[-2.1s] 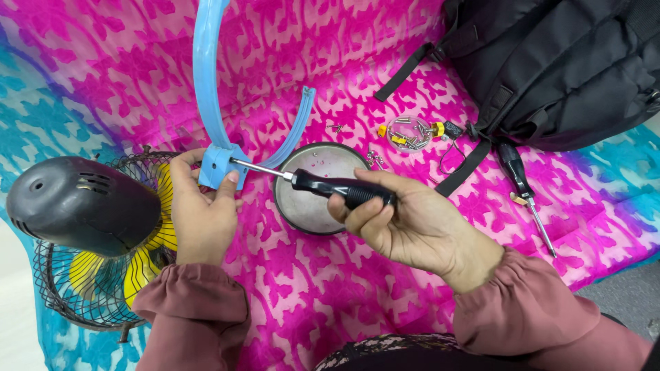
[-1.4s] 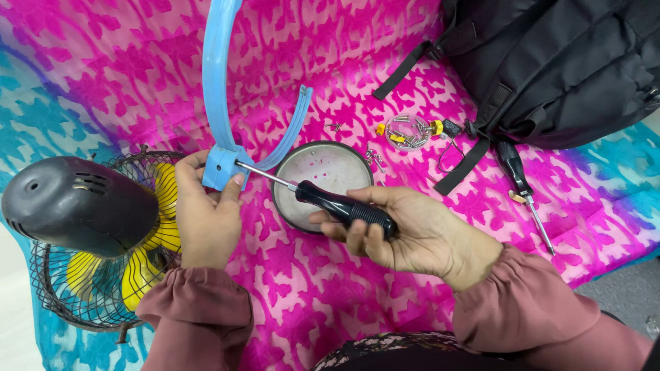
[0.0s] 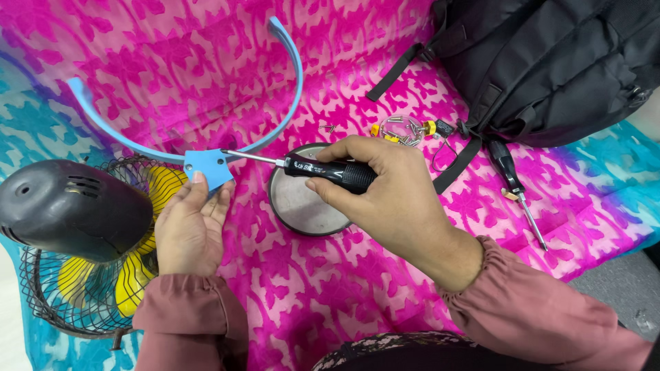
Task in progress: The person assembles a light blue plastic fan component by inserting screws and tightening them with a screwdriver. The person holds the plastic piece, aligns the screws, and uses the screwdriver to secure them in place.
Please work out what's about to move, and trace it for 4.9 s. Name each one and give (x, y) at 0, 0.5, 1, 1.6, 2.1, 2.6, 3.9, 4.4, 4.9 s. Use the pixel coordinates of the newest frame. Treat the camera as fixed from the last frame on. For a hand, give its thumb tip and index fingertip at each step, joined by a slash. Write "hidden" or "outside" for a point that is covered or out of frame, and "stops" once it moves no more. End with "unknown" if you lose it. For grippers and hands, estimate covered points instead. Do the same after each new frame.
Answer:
black-handled screwdriver: (301, 166) (278, 170) (275, 167) (277, 166) (290, 164) (297, 159) (311, 178) (305, 174) (312, 179)
left hand: (197, 176)/(206, 173) (201, 170)/(189, 162) (202, 171)/(191, 163) (205, 174)/(187, 164) (213, 175)/(188, 164) (223, 179)/(200, 170) (219, 176)/(187, 163) (210, 172)/(177, 159) (214, 175)/(180, 160)
right hand: (311, 183)/(315, 158) (290, 185)/(295, 160) (287, 183)/(292, 155) (301, 147)/(307, 141) (324, 148)/(319, 146) (324, 164)/(321, 140) (354, 146)/(340, 166) (339, 187)/(335, 160) (366, 171)/(346, 194)

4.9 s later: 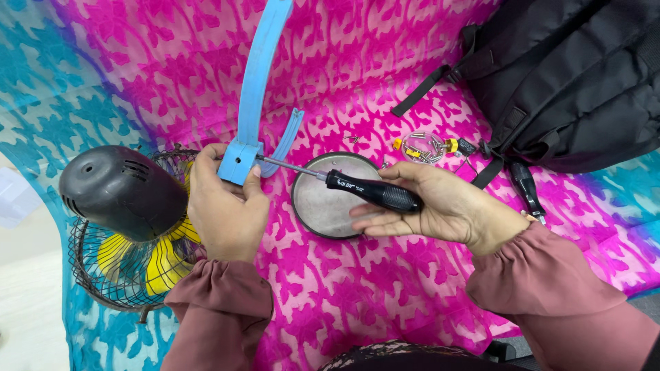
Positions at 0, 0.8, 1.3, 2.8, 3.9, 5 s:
light blue curved plastic fan bracket: (243, 153) (245, 153) (251, 148) (234, 139) (238, 147) (239, 146)
black-handled screwdriver: (342, 181) (342, 186) (350, 183) (339, 170) (320, 164) (322, 133)
left hand: (254, 169)/(226, 153) (254, 171)/(226, 154) (257, 170)/(228, 141) (245, 158)/(213, 144) (234, 150)/(229, 147) (235, 152)/(230, 148)
right hand: (395, 177)/(374, 198) (383, 185)/(358, 188) (376, 171)/(348, 198) (362, 195)/(352, 177) (341, 190)/(333, 171) (354, 129)/(363, 94)

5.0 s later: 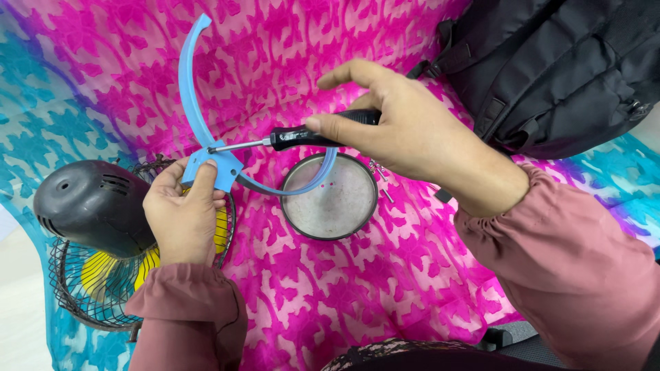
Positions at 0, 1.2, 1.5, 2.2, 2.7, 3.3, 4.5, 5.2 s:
black-handled screwdriver: (293, 137) (293, 143) (293, 146) (301, 164) (299, 161) (294, 171) (303, 158) (301, 163)
left hand: (210, 162)/(205, 158) (211, 161)/(202, 148) (209, 159)/(199, 146) (215, 167)/(201, 155) (213, 168)/(205, 158) (209, 167)/(199, 156) (219, 169)/(208, 160) (218, 166)/(205, 155)
right hand: (323, 131)/(331, 95) (334, 100)/(326, 140) (322, 158)/(307, 137) (361, 133)/(345, 157) (332, 147)/(329, 136) (326, 153)/(322, 178) (318, 155)/(325, 127) (327, 180)/(317, 161)

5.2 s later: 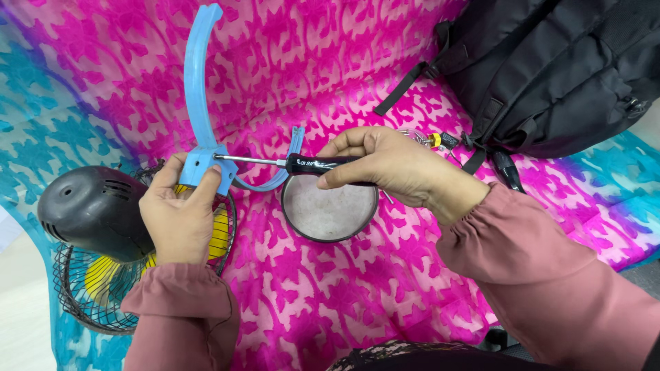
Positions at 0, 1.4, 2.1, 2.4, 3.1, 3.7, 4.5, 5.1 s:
light blue curved plastic fan bracket: (208, 158) (216, 153) (217, 153) (217, 153) (212, 153) (262, 159) (192, 126) (195, 141)
black-handled screwdriver: (299, 164) (313, 168) (312, 186) (309, 192) (313, 186) (337, 178) (319, 163) (289, 161)
left hand: (217, 167)/(204, 157) (225, 166)/(208, 149) (226, 168)/(207, 147) (225, 167)/(206, 146) (221, 166)/(207, 150) (277, 187)/(266, 154) (201, 131)/(172, 124) (188, 142)/(181, 137)
right hand: (325, 181)/(315, 161) (365, 128)/(332, 172) (351, 170)/(335, 199) (346, 187)/(328, 211) (348, 184)/(335, 197) (345, 192)/(345, 190) (346, 178)/(333, 169) (322, 177)/(307, 170)

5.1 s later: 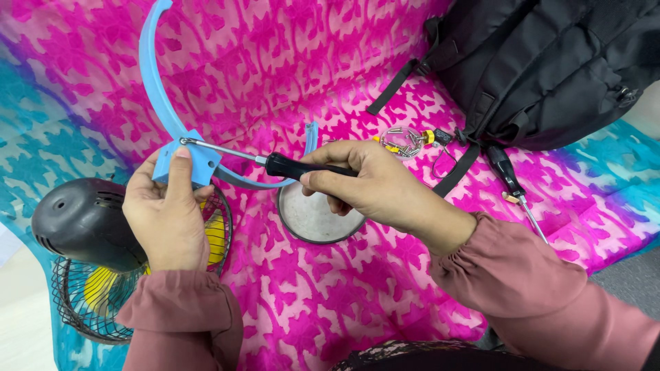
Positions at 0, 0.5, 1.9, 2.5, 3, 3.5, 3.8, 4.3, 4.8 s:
light blue curved plastic fan bracket: (187, 149) (184, 149) (179, 149) (179, 152) (179, 152) (182, 153) (181, 155) (183, 156) (175, 163)
black-handled screwdriver: (277, 165) (278, 160) (282, 164) (281, 165) (281, 164) (281, 164) (283, 166) (285, 150) (274, 164)
left hand: (179, 151)/(172, 147) (181, 153)/(170, 147) (183, 155)/(160, 147) (184, 158)/(160, 149) (183, 159)/(161, 151) (186, 159)/(163, 150) (187, 160)/(164, 151) (188, 161)/(169, 153) (178, 168)/(159, 161)
right hand: (310, 180)/(297, 173) (307, 179)/(297, 162) (312, 183)/(300, 167) (311, 182)/(300, 166) (311, 182)/(299, 165) (313, 181)/(301, 166) (330, 142)/(312, 173) (336, 119)/(330, 118) (330, 145)/(331, 150)

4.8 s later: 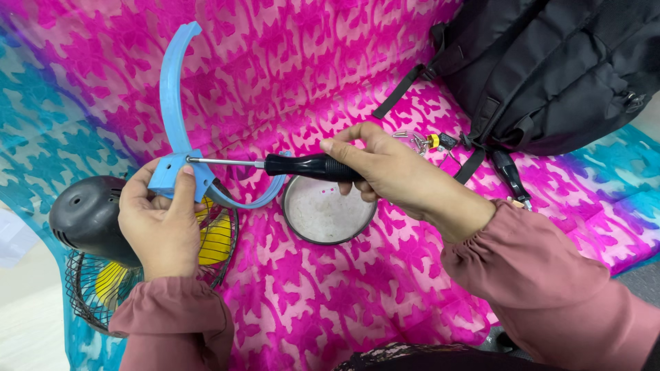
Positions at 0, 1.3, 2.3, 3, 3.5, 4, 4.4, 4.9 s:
light blue curved plastic fan bracket: (183, 163) (200, 172) (204, 172) (203, 174) (239, 167) (235, 172) (230, 178) (229, 180)
black-handled screwdriver: (279, 165) (297, 190) (293, 201) (306, 194) (289, 157) (280, 159) (267, 163) (255, 172)
left hand: (185, 167)/(167, 160) (207, 182)/(184, 168) (213, 187)/(190, 173) (212, 184)/(188, 172) (250, 184)/(224, 174) (247, 186)/(224, 175) (242, 195)/(217, 183) (241, 197)/(216, 188)
right hand: (334, 146)/(336, 152) (343, 166)/(320, 202) (309, 232)/(309, 219) (316, 224)/(318, 213) (260, 175)/(260, 178) (256, 177)/(261, 184) (249, 186)/(253, 186) (250, 195)/(261, 186)

